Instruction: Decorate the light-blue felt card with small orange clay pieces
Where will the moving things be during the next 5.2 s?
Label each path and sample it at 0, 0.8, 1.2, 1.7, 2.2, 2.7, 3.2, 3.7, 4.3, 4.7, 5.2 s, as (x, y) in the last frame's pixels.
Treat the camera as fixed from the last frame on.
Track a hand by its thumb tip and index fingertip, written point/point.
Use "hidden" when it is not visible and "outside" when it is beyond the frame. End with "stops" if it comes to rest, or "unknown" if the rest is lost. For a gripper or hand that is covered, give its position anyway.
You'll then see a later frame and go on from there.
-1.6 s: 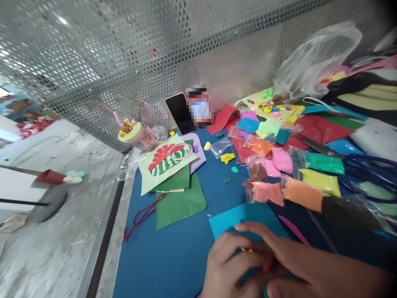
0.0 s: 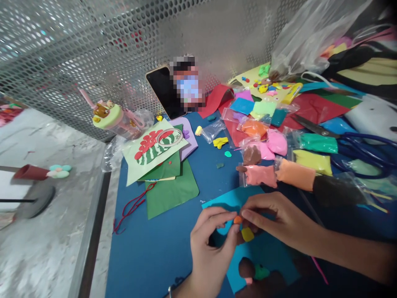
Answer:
left hand: (237, 223)/(238, 216) (239, 223)/(238, 217) (239, 223)/(239, 219) (235, 216)/(238, 221) (238, 220)/(240, 220) (246, 228)/(242, 226) (241, 226)/(237, 219) (234, 219)/(234, 220) (235, 220)/(240, 215) (230, 218)/(236, 206) (227, 214)/(225, 201)
right hand: (238, 220)/(241, 228) (237, 226)/(235, 236) (240, 222)/(239, 231) (240, 221)/(238, 224) (239, 220)/(243, 225) (243, 219)/(242, 223) (238, 224)/(239, 229) (239, 212)/(238, 219) (238, 236)/(231, 226) (228, 227)/(223, 218) (236, 218)/(220, 193)

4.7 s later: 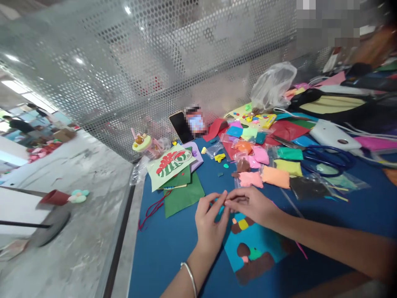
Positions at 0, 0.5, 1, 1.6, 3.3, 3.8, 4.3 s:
small orange clay piece: hidden hidden hidden hidden hidden (188, 158) (145, 204)
bag of dark orange clay: (243, 147) (243, 147) (243, 147) (243, 147) (242, 148) (247, 156) (246, 155)
left hand: (226, 204)/(227, 192) (224, 202)/(221, 191) (228, 202)/(229, 200) (227, 185)/(228, 179) (239, 151)/(234, 148) (191, 147)/(190, 150) (151, 212)/(152, 200)
right hand: (222, 205)/(221, 205) (228, 200)/(218, 188) (227, 196)/(221, 194) (233, 182)/(228, 175) (245, 158)/(243, 152) (251, 153)/(250, 146) (101, 288)/(98, 272)

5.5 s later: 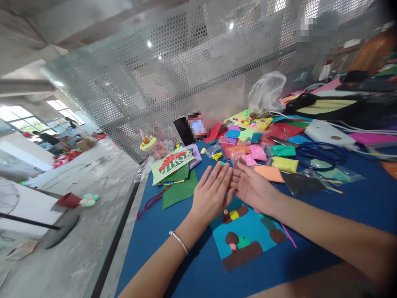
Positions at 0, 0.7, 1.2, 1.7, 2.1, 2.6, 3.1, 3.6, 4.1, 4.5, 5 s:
left hand: (231, 188)/(232, 169) (223, 182)/(227, 172) (223, 182)/(224, 178) (224, 183)/(225, 177) (227, 186)/(229, 175) (217, 181)/(221, 171) (224, 185)/(226, 177) (226, 188)/(230, 174) (225, 188)/(227, 179) (227, 189)/(227, 176) (226, 188)/(227, 181)
right hand: (233, 164)/(223, 169) (224, 179)/(221, 175) (225, 177)/(222, 181) (227, 173)/(221, 180) (224, 180)/(222, 182) (226, 175)/(222, 180) (226, 177)/(220, 183) (228, 178)/(226, 181) (225, 179)/(222, 184) stops

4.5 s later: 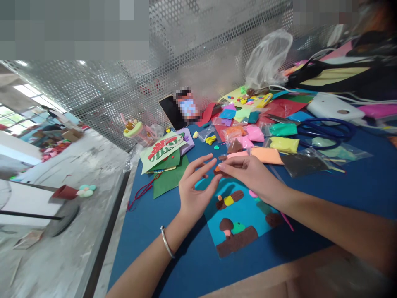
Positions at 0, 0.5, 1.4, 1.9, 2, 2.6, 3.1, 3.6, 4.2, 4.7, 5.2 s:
small orange clay piece: (217, 170) (215, 171) (215, 178) (216, 195) stops
left hand: (219, 176)/(219, 162) (218, 175)/(219, 168) (212, 182)/(215, 171) (206, 200)/(216, 195) (205, 202)/(216, 196) (207, 207)/(219, 198) (209, 210)/(218, 197) (214, 213)/(219, 196) (219, 217)/(220, 196) (221, 217)/(217, 195) (214, 211)/(218, 193)
right hand: (217, 167)/(215, 171) (217, 167)/(216, 172) (214, 177)/(215, 181) (214, 192)/(220, 198) (215, 192)/(221, 196) (218, 194)/(222, 196) (229, 190)/(218, 190) (231, 209)/(219, 197) (231, 202)/(214, 198) (232, 202)/(214, 198) (228, 201)/(216, 194)

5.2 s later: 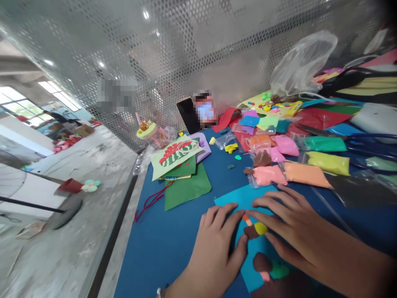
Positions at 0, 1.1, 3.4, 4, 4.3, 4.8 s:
pink sculpting tool: hidden hidden (351, 257) (288, 182) (259, 189) (252, 193)
right hand: (266, 230)/(247, 218) (262, 232)/(246, 222) (347, 231)/(340, 243) (284, 188)/(288, 193) (252, 199)/(256, 208) (246, 212)/(249, 219)

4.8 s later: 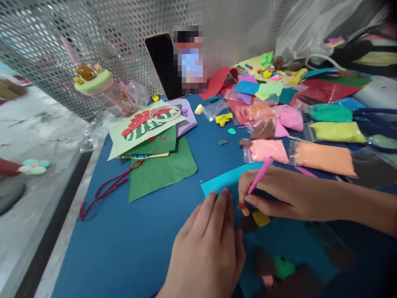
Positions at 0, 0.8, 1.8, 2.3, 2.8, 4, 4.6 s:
pink sculpting tool: (259, 177) (264, 169) (264, 170) (264, 180) (267, 174) (270, 174) (257, 184)
right hand: (245, 202)/(248, 210) (246, 193)/(250, 203) (247, 194)/(250, 202) (250, 200)/(254, 212) (251, 195)/(257, 207) (251, 196)/(256, 208) (245, 201)/(250, 210)

